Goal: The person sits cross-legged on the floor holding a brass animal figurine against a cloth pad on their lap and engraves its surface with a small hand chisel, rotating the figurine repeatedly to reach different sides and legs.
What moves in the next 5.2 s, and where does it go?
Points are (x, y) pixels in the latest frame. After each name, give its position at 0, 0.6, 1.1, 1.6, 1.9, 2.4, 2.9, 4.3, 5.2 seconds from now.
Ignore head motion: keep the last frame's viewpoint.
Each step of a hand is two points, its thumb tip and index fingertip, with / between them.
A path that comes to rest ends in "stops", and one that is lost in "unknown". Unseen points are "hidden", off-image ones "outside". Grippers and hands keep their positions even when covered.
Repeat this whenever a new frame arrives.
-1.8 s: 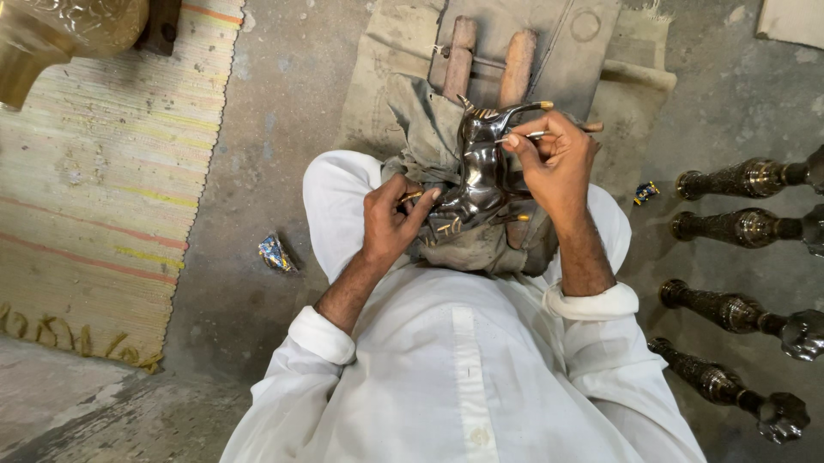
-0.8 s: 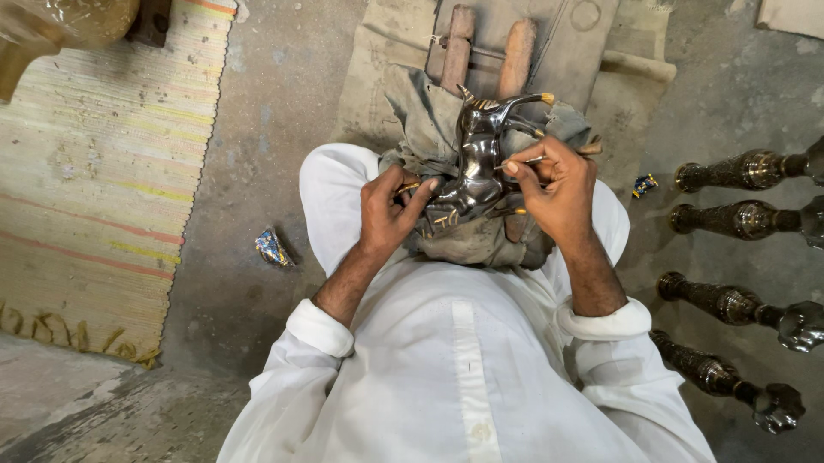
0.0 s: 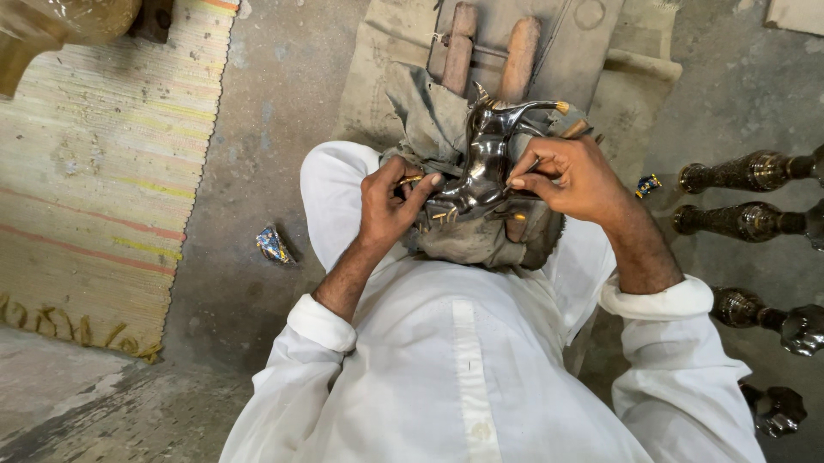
dark brass horned animal figurine: (487, 157) (493, 134) (503, 116) (504, 118) (503, 114) (500, 115) (484, 151) (474, 142) (473, 144)
small wooden-handled engraving chisel: (547, 154) (549, 163) (501, 160) (503, 170) (506, 159) (513, 159) (592, 143) (567, 120) (564, 127)
left hand: (435, 178)/(415, 183) (444, 158)/(423, 164) (459, 142)/(436, 149) (460, 142)/(438, 153) (460, 143)/(437, 151) (455, 143)/(434, 153) (442, 200)/(433, 201) (490, 234)/(468, 216) (489, 235)/(467, 216)
right hand: (517, 181)/(518, 177) (508, 175)/(510, 168) (465, 168)/(470, 159) (472, 181)/(474, 174) (471, 166)/(475, 159) (485, 167)/(484, 161) (584, 133)/(587, 131) (534, 113)/(537, 114) (529, 130)/(533, 129)

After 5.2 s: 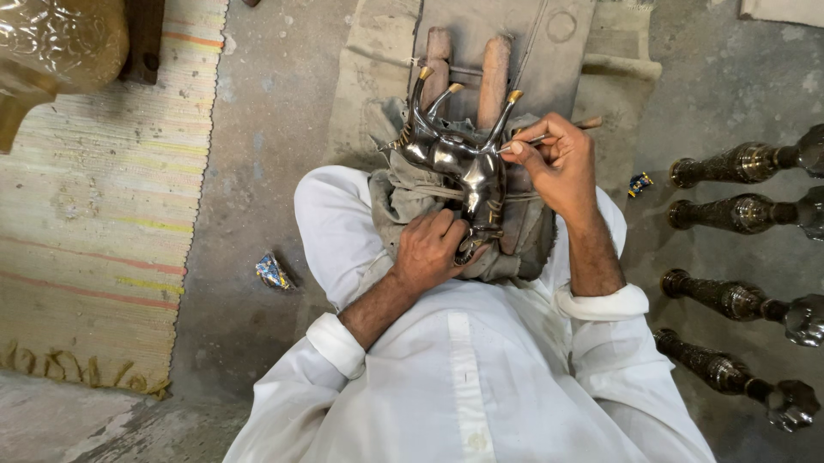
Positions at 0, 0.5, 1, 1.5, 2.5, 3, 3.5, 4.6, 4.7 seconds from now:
small wooden-handled engraving chisel: (548, 136) (552, 151) (553, 169) (554, 187) (549, 140) (552, 159) (552, 176) (555, 193) (555, 194)
left hand: (485, 247)/(461, 230) (486, 246)/(462, 229) (484, 244)/(460, 229) (484, 244)/(461, 230) (486, 245)/(463, 229) (485, 245)/(462, 229) (483, 244)/(461, 229) (505, 249)/(472, 214) (505, 250)/(473, 215)
right hand: (514, 141)/(519, 140) (518, 155)/(521, 155) (517, 170)/(521, 172) (520, 187)/(525, 190) (513, 148)/(518, 145) (517, 162)/(519, 161) (516, 178)/(520, 178) (529, 182)/(535, 177) (530, 183)/(535, 176)

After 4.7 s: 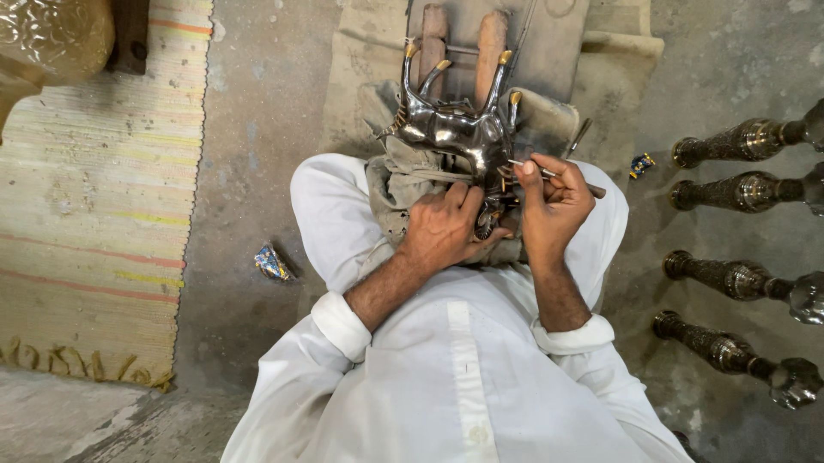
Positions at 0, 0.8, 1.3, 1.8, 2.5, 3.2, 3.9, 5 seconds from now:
right hand: (529, 165)/(535, 158) (519, 164)/(524, 161) (525, 166)/(530, 163) (516, 167)/(523, 163) (509, 172)/(512, 162) (515, 183)/(512, 175) (524, 157)/(528, 155) (506, 169)/(509, 159)

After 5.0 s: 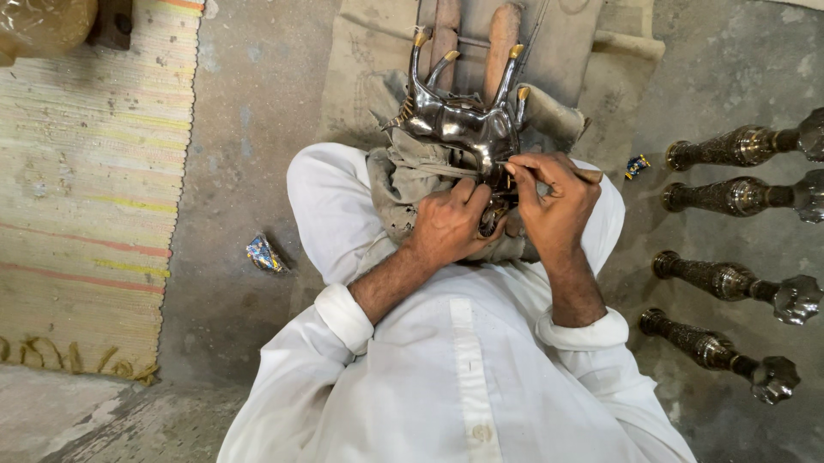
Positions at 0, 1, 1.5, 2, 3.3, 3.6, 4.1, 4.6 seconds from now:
dark brass horned animal figurine: (470, 126) (470, 125) (466, 126) (460, 148) (468, 160) (467, 153) stops
small wooden-handled engraving chisel: (551, 170) (552, 163) (568, 111) hidden (578, 142) (533, 164) (528, 150) (530, 144)
left hand: (502, 220)/(482, 200) (502, 219)/(482, 197) (498, 221)/(481, 192) (495, 274)/(518, 204) (491, 81)/(497, 97) (477, 64)/(494, 92) (470, 68)/(497, 90) (467, 70)/(495, 93)
right hand: (513, 166)/(516, 156) (516, 180)/(517, 169) (503, 124)/(531, 90) (439, 164)/(457, 95) (540, 141)/(549, 122) (494, 172)/(496, 160) (487, 163)/(487, 152) (496, 161)/(493, 157)

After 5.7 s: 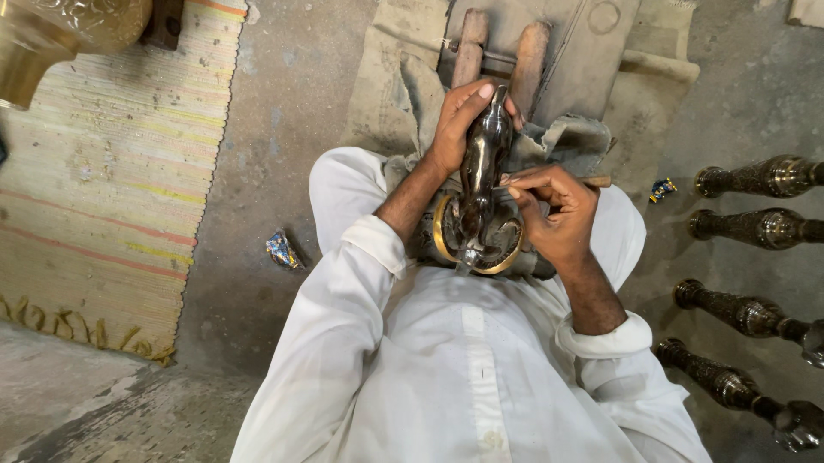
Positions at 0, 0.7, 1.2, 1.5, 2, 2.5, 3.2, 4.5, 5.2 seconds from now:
dark brass horned animal figurine: (483, 162) (484, 160) (483, 160) (484, 160) (481, 178) (484, 153) (512, 149) stops
small wooden-handled engraving chisel: (551, 184) (547, 164) (554, 170) (554, 169) hidden hidden (580, 180) (572, 185) (572, 196)
left hand: (487, 86)/(512, 111) (491, 86)/(515, 109) (490, 88)/(514, 110) (489, 87)/(513, 110) (516, 155)/(483, 96) (476, 144)/(436, 99) (501, 140)/(474, 103) stops
right hand: (512, 190)/(516, 184) (514, 174)/(510, 168) (517, 180)/(518, 175) (515, 182)/(519, 177) (477, 248)/(454, 253) (505, 213)/(491, 210) (541, 175)/(544, 164) (537, 180)/(537, 175) (536, 193)/(540, 189)

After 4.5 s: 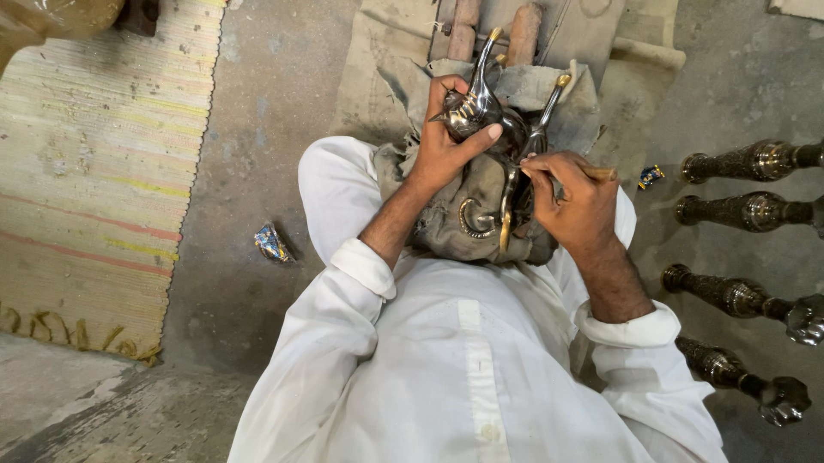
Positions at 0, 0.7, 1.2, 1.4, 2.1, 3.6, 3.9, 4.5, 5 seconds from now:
small wooden-handled engraving chisel: (566, 170) (566, 181) (566, 192) (565, 194) (560, 209) (569, 155) (570, 157) (572, 169) (570, 186)
right hand: (532, 165)/(531, 160) (531, 179)/(535, 174) (527, 188)/(532, 183) (526, 189)/(532, 186) (522, 204)/(528, 201) (536, 160)/(531, 158) (534, 161)/(532, 156) (535, 169)/(536, 163) (535, 182)/(536, 180)

